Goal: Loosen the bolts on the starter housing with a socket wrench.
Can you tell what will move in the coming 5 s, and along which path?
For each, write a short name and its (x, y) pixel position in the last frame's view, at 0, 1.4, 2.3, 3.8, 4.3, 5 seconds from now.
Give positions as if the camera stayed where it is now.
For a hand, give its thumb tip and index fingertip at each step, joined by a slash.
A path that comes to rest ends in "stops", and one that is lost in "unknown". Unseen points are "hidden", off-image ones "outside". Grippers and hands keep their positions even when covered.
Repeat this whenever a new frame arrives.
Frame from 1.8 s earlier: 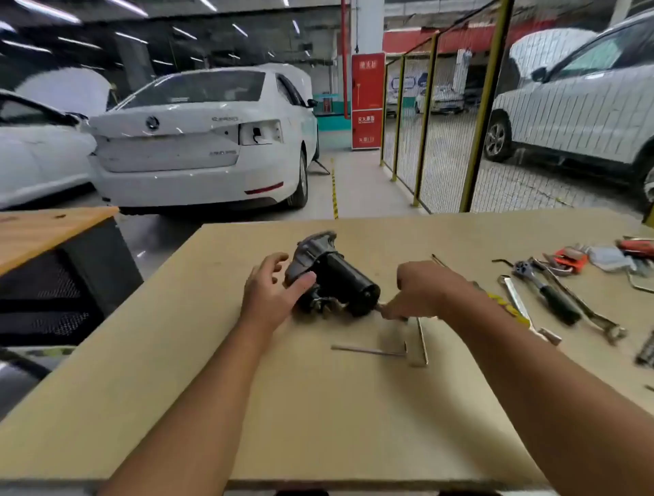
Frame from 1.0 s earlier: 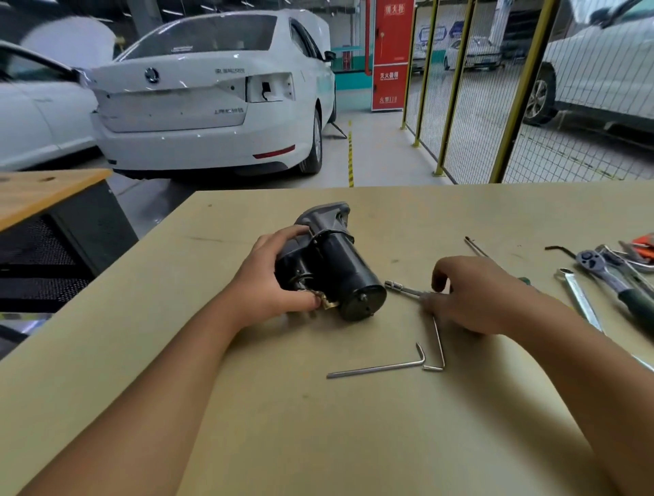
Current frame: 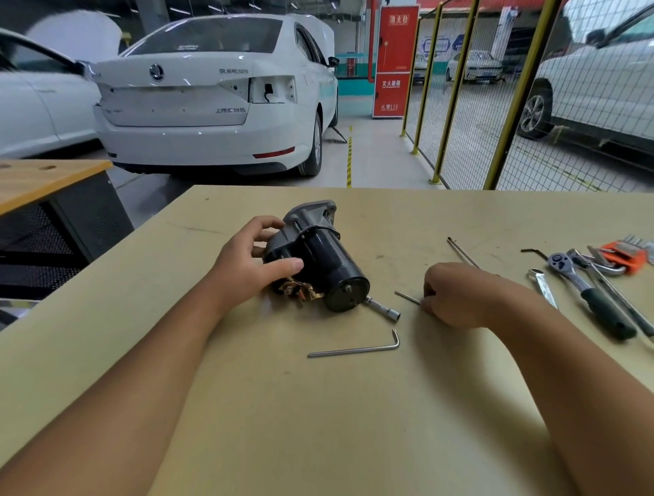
black and silver starter motor: (317, 256) (309, 260) (289, 219) (322, 271) (316, 279) (302, 288)
silver Allen wrench: (417, 302) (365, 272) (406, 228) (360, 265) (359, 270) (387, 275)
left hand: (297, 261)/(287, 226) (293, 243)/(257, 216) (281, 243)/(248, 174) (321, 270)/(314, 256) (325, 264)/(330, 260) (321, 269)/(324, 269)
right hand: (426, 297)/(436, 303) (338, 282)/(359, 291) (407, 222)/(400, 250) (361, 261)/(366, 274) (360, 267)/(369, 281) (361, 273)/(366, 280)

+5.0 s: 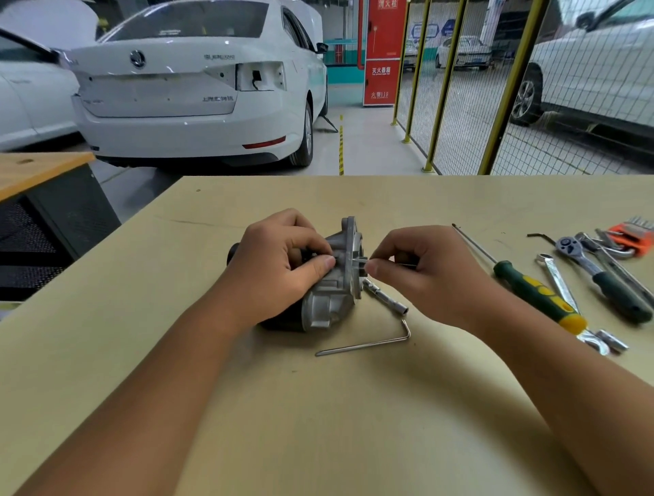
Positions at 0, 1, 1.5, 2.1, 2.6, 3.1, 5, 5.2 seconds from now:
silver Allen wrench: (393, 264) (401, 266) (397, 265) (439, 272) hidden hidden (443, 308) (443, 308)
silver Allen wrench: (367, 346) (367, 346) (367, 346) (367, 346) (366, 345) (383, 294) (384, 264) (383, 260)
short chrome bit socket: hidden hidden hidden (619, 435) (619, 435) (619, 435) (491, 385) (453, 343)
left hand: (326, 260)/(330, 260) (357, 262)/(362, 250) (373, 264)/(372, 259) (324, 250)/(318, 239) (330, 258)/(330, 258) (324, 258)/(325, 258) (467, 381)/(434, 374) (457, 347)/(432, 353)
right hand: (369, 263)/(375, 270) (366, 263)/(372, 264) (382, 256)/(388, 260) (427, 268)/(439, 284) (400, 329)/(408, 312) (403, 298)/(409, 304) (389, 262)/(390, 274) (388, 260)/(388, 269)

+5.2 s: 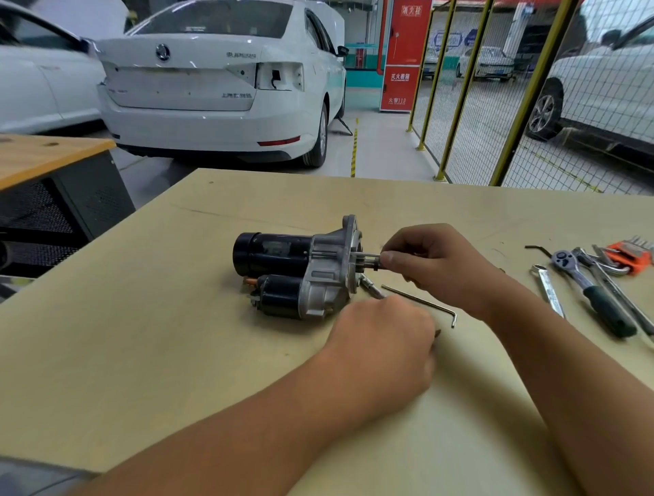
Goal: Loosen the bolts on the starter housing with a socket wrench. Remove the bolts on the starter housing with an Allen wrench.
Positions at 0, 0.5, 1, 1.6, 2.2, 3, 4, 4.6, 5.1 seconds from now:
black and silver starter motor: (304, 271) (304, 271) (306, 272) (303, 263) (292, 255) (293, 255) (296, 263) (292, 263) (288, 258)
silver Allen wrench: (378, 257) (376, 260) (376, 256) (398, 252) (388, 243) (384, 247) (378, 242) (378, 250) (381, 245)
short chrome bit socket: (435, 335) (409, 327) stops
left hand: (441, 342)/(415, 344) (323, 206)/(321, 215) (328, 241)/(330, 235) (367, 250)/(369, 254) (356, 241)/(360, 244) (368, 257)/(371, 208) (351, 271)/(336, 238) (342, 277)/(335, 229) (358, 245)/(363, 241)
right hand: (383, 256)/(382, 265) (381, 261)/(382, 277) (378, 258)/(384, 266) (401, 224)/(402, 268) (408, 224)/(415, 271) (400, 246)/(418, 258) (405, 239)/(418, 254) (399, 250)/(398, 273) (399, 243)/(396, 263)

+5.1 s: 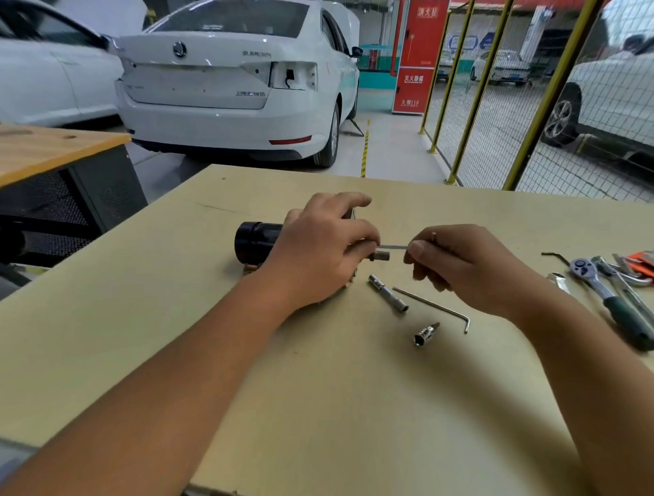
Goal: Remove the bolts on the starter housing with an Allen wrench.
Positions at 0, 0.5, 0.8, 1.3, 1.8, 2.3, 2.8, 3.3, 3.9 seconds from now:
left hand: (372, 246)/(377, 242) (366, 244)/(368, 244) (365, 242)/(369, 242) (366, 242)/(369, 242) (367, 241)/(372, 234) (325, 229)/(316, 224) stops
right hand: (414, 244)/(410, 265) (426, 225)/(416, 275) (419, 248)/(420, 273) (420, 224)/(419, 275) (416, 237)/(425, 272) (418, 237)/(416, 247) (425, 225)/(411, 237) (426, 267)/(405, 244) (398, 266)/(386, 267)

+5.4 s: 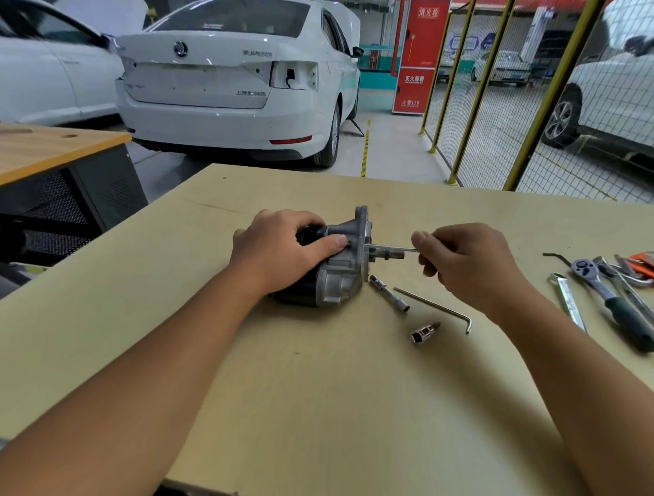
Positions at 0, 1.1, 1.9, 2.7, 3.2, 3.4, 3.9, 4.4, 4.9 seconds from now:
black and silver starter motor: (320, 263) (331, 255) (333, 252) (333, 253) (330, 257) stops
silver Allen wrench: (401, 250) (411, 236) (418, 234) (418, 242) (416, 243) (417, 240) (419, 245) stops
left hand: (343, 233)/(327, 227) (356, 226)/(337, 219) (355, 227)/(336, 220) (354, 228)/(337, 220) (351, 232)/(334, 223) stops
right hand: (416, 229)/(421, 264) (440, 228)/(437, 224) (458, 202)/(442, 230) (437, 250)/(437, 258) (436, 237)/(440, 238) (436, 237)/(445, 203) (438, 246)/(450, 250) (433, 247)/(452, 255) (457, 224)/(445, 262)

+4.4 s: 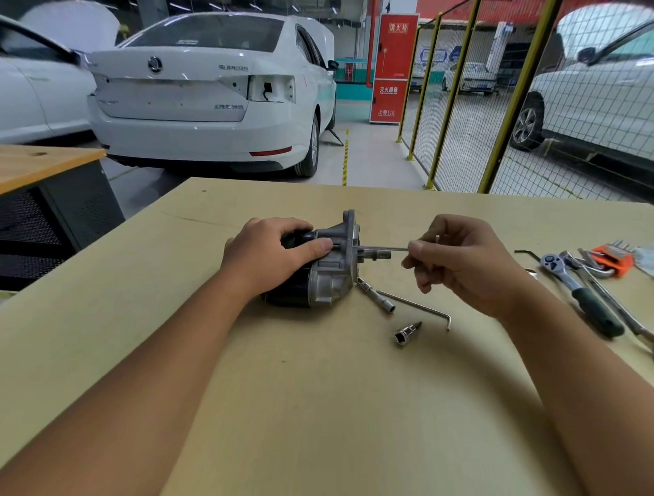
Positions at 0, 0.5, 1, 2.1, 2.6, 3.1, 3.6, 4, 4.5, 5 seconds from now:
right hand: (410, 249)/(428, 256) (431, 227)/(422, 264) (421, 273)/(422, 269) (412, 250)/(411, 263) (413, 241)/(417, 227) (416, 249)/(432, 249) (433, 213)/(416, 239) (432, 231)/(427, 256) (420, 259)/(403, 257) (419, 233)/(398, 260)

